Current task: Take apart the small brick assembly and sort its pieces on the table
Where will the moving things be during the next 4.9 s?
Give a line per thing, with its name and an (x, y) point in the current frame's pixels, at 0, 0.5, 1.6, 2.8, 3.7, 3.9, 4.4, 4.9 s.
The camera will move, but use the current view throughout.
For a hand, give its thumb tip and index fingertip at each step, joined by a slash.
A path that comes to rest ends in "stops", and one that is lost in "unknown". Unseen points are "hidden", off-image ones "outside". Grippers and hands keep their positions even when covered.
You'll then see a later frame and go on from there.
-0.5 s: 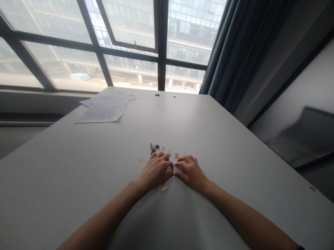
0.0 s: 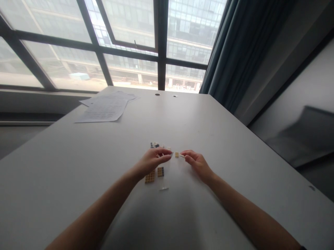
narrow white brick: (182, 156) (174, 169) stops
left hand: (172, 157)/(173, 156) (173, 174)/(173, 169) (171, 173)/(172, 168) (170, 157)/(163, 155) (166, 149)/(166, 150) (166, 153)/(166, 154) (169, 172)/(166, 170) (169, 172)/(167, 169)
right hand: (185, 156)/(180, 157) (176, 174)/(175, 166) (175, 172)/(173, 166) (178, 167)/(175, 161) (178, 167)/(175, 162) (178, 168)/(175, 162) (176, 172)/(173, 171) (176, 172)/(173, 171)

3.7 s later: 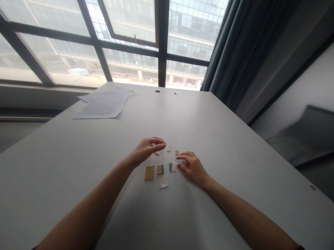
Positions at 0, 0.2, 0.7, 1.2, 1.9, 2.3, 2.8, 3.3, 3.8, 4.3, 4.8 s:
cream studded plate: (169, 148) (169, 148) (169, 148) (169, 148) (169, 148) (169, 148) (179, 144) (176, 166) stops
left hand: (166, 146)/(166, 148) (166, 150)/(166, 151) (169, 170)/(166, 167) (169, 169)/(166, 167) (160, 145)/(157, 141) (139, 140)/(138, 139) (139, 140)/(139, 141) (141, 142)/(140, 142) (141, 141)/(141, 142) (140, 141)/(140, 142) (167, 154)/(172, 146)
right hand: (178, 165)/(176, 159) (178, 165)/(175, 160) (176, 169)/(173, 169) (176, 169)/(173, 169) (180, 165)/(176, 160) (170, 153)/(171, 146) (182, 143)/(176, 146) (178, 169)/(176, 162) (181, 162)/(179, 154) (178, 152)/(177, 150) (177, 149)/(173, 152)

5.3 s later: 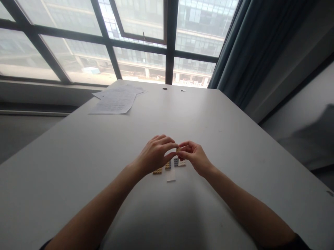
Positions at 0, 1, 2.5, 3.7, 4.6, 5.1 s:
small tan plate: (178, 149) (150, 163) stops
narrow tan brick: (164, 148) (164, 148) hidden (145, 164) stops
left hand: (177, 153)/(179, 149) (149, 164)/(150, 162) (143, 166)/(144, 164) (148, 166)/(150, 164) stops
right hand: (178, 153)/(180, 148) (187, 146)/(188, 142) stops

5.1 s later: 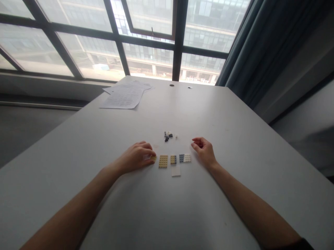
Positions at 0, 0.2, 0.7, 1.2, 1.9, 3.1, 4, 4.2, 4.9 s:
dark square plate: (171, 135) (171, 135) (171, 135) (171, 135) hidden (186, 148) (175, 149) stops
left hand: (154, 160)/(156, 158) (155, 160)/(156, 159) (156, 160)/(157, 157) (161, 144)/(161, 141) (173, 137)/(174, 137) (173, 130)/(171, 131) (159, 139)/(162, 136) (162, 140)/(167, 137) (159, 139)/(157, 139)
right hand: (192, 144)/(192, 141) (192, 143)/(192, 141) (193, 143)/(192, 140) (192, 143)/(192, 141) (192, 143)/(192, 141) (187, 148)/(184, 146) (177, 150)/(175, 148) (176, 147)/(175, 145) (166, 134)/(163, 132)

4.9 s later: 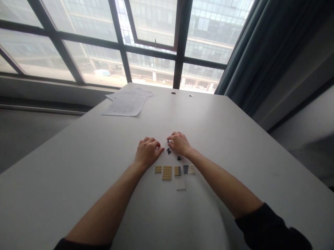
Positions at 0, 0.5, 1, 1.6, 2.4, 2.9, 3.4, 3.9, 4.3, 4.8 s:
dark square plate: (179, 158) (179, 158) (179, 158) (179, 158) (179, 158) (180, 158) (184, 151) stops
tiny gray brick: (168, 141) (170, 142) (191, 156) (187, 158) stops
tiny gray brick: (164, 147) (161, 148) (178, 154) (184, 158) (186, 163) stops
left hand: (163, 147)/(160, 148) (158, 149)/(163, 148) (176, 156)/(177, 152) (182, 159)/(185, 157) (184, 162)/(185, 160) (179, 157)/(180, 155) (183, 152)/(184, 151) (184, 152)/(187, 148) (184, 154)/(184, 152) (184, 156)/(186, 151)
right hand: (170, 143)/(167, 140) (170, 143)/(169, 141) (192, 159)/(189, 155) (189, 158)/(186, 155) (188, 158)/(186, 158) (189, 157)/(187, 155) (188, 154)/(187, 153) (188, 154)/(186, 154) (186, 155)/(185, 152) (185, 153)/(185, 154)

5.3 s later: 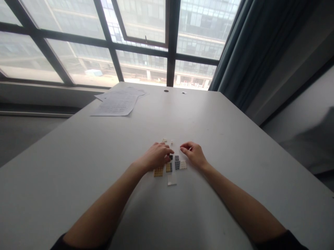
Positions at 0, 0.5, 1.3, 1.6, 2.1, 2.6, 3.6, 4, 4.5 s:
left hand: (170, 158)/(175, 156) (154, 146)/(156, 147) (158, 150)/(160, 152) (154, 151)/(155, 149) (154, 150)/(155, 152) (154, 150)/(155, 151) (155, 151)/(156, 152) (155, 151)/(157, 152) (150, 153)/(157, 152)
right hand: (182, 148)/(181, 148) (175, 155)/(172, 154) (175, 153)/(173, 151) (165, 147)/(162, 144) (162, 145)/(163, 147) (165, 146)/(163, 148) (163, 149)/(163, 151) (163, 151)/(163, 151) (169, 148)/(162, 152)

